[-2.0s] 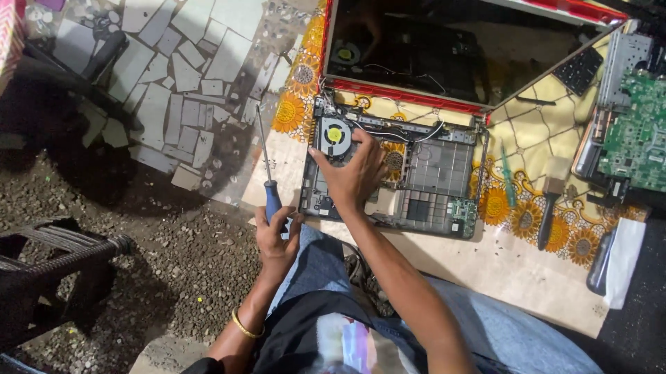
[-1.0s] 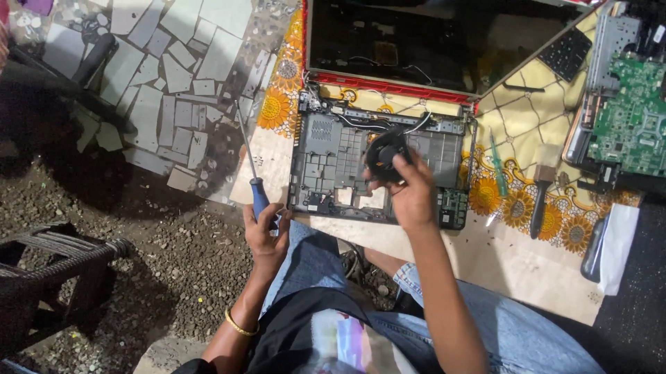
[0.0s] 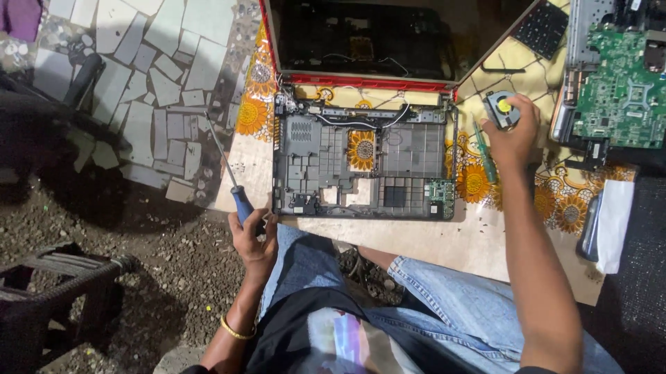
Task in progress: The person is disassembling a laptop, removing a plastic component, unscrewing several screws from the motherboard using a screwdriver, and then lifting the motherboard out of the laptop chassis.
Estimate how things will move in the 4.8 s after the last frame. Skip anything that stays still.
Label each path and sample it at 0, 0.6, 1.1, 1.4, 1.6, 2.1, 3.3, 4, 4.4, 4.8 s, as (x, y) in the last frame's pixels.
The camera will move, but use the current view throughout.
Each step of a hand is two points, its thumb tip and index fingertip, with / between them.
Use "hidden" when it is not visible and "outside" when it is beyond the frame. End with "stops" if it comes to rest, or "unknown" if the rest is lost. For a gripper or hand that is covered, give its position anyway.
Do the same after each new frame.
thin white antenna wires: (369, 126) (369, 126) (386, 126) (389, 122) (391, 121) (392, 122) (396, 121) (364, 92) (383, 84) (379, 90)
right hand: (485, 122)/(504, 103) (425, 143)/(426, 133) (317, 124)/(323, 112) (322, 109)/(322, 107) (323, 105)/(323, 101) (324, 114)/(319, 111) (332, 105)/(330, 103) (357, 92)/(352, 89) (400, 88)/(397, 85) (399, 99)/(390, 99)

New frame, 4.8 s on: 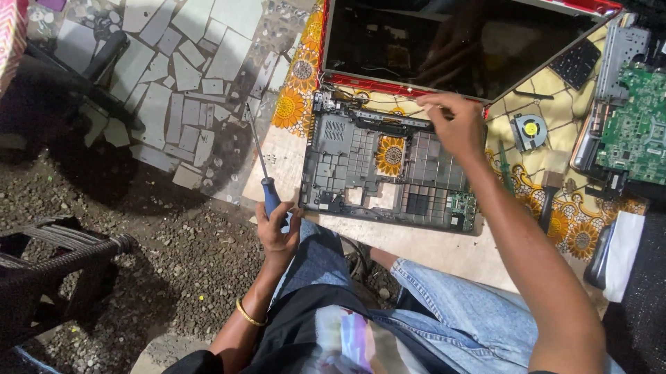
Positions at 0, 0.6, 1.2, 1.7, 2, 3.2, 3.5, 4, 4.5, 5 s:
blue-handled screwdriver: (265, 176) (265, 175) (265, 175) (263, 175) (266, 174) (334, 175) (331, 177) (326, 181) (328, 182) (333, 179)
thin white antenna wires: (409, 96) (423, 108) (420, 96) (423, 105) stops
left hand: (297, 209)/(292, 202) (296, 208)/(292, 201) (296, 208)/(291, 201) (295, 210)/(290, 202) (290, 209)/(291, 201) (327, 212)/(324, 185) (326, 214)/(321, 189) (325, 215)/(316, 192) stops
right hand: (428, 107)/(420, 105) (430, 121)/(431, 112) (428, 106)/(428, 98) (472, 126)/(469, 127) (410, 182)/(406, 154) (402, 182)/(402, 152) (402, 183)/(402, 152) (402, 182)/(403, 151) (402, 185)/(404, 154) (400, 192)/(405, 166)

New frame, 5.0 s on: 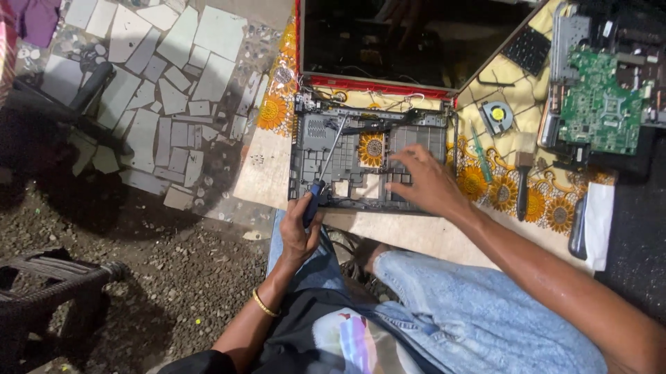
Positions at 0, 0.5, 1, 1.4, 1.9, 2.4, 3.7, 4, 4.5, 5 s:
blue-handled screwdriver: (321, 178) (322, 179) (323, 181) (320, 178) (315, 175) (310, 171) (297, 161) stops
black sleeved cable piece: (364, 131) (362, 130) (364, 131) (363, 135) (356, 123) (371, 113) (337, 126) (338, 137) (461, 115) (512, 80)
left hand: (320, 214)/(309, 193) (321, 215)/(311, 194) (321, 216)/(311, 194) (320, 212)/(310, 190) (317, 207)/(303, 185) (316, 203)/(298, 184) (303, 199)/(288, 180) stops
right hand: (388, 184)/(390, 159) (381, 141)/(377, 126) (371, 132)/(372, 128) (371, 136)/(371, 131) (370, 122)/(373, 122) (383, 116)/(381, 108) (343, 130)/(341, 124) (343, 131)/(345, 129) (459, 126)/(469, 137) (501, 94)/(502, 88)

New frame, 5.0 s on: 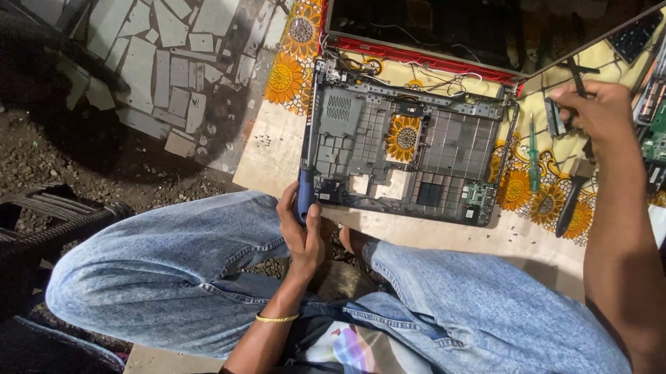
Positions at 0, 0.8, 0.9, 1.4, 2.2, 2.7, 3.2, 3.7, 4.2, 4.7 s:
blue-handled screwdriver: (308, 164) (308, 166) (308, 165) (320, 167) (393, 182) (398, 182) (393, 186) stops
black sleeved cable piece: (579, 83) (575, 84) (575, 86) (570, 89) (567, 89) (655, 67) (534, 103) (375, 149) (367, 136) (367, 133)
left hand: (314, 207)/(298, 185) (313, 208)/(298, 186) (314, 209)/(298, 185) (323, 210)/(308, 186) (365, 215)/(380, 188) (368, 214)/(364, 173) (337, 182)/(338, 164) (370, 162)/(372, 152) (364, 159)/(365, 157) (345, 149)/(346, 148)
right hand: (559, 97)/(562, 90) (558, 95)/(568, 88) (557, 100)/(570, 89) (558, 105)/(562, 104) (556, 102)/(557, 104) (632, 82)/(637, 75) unknown

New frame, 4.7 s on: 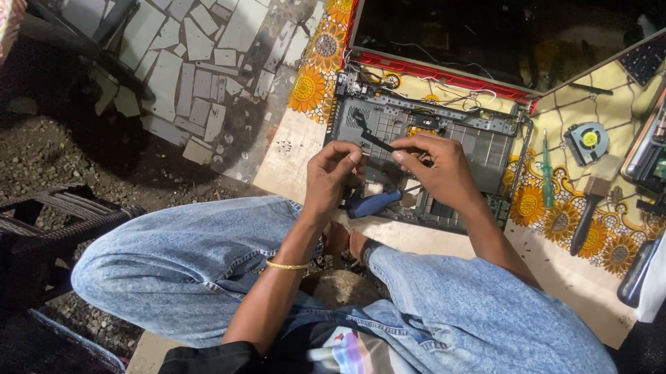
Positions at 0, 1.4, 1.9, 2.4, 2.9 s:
black sleeved cable piece: (379, 142) (377, 156) (375, 159) (367, 163) (378, 147)
left hand: (357, 156)/(358, 155) (352, 148)/(353, 146) (369, 161)/(370, 155) (373, 165)/(374, 160) (363, 157)/(364, 155)
right hand: (401, 151)/(393, 143) (399, 167)/(392, 159) (396, 170)/(388, 163) (390, 176)/(382, 167) (389, 163)/(389, 147)

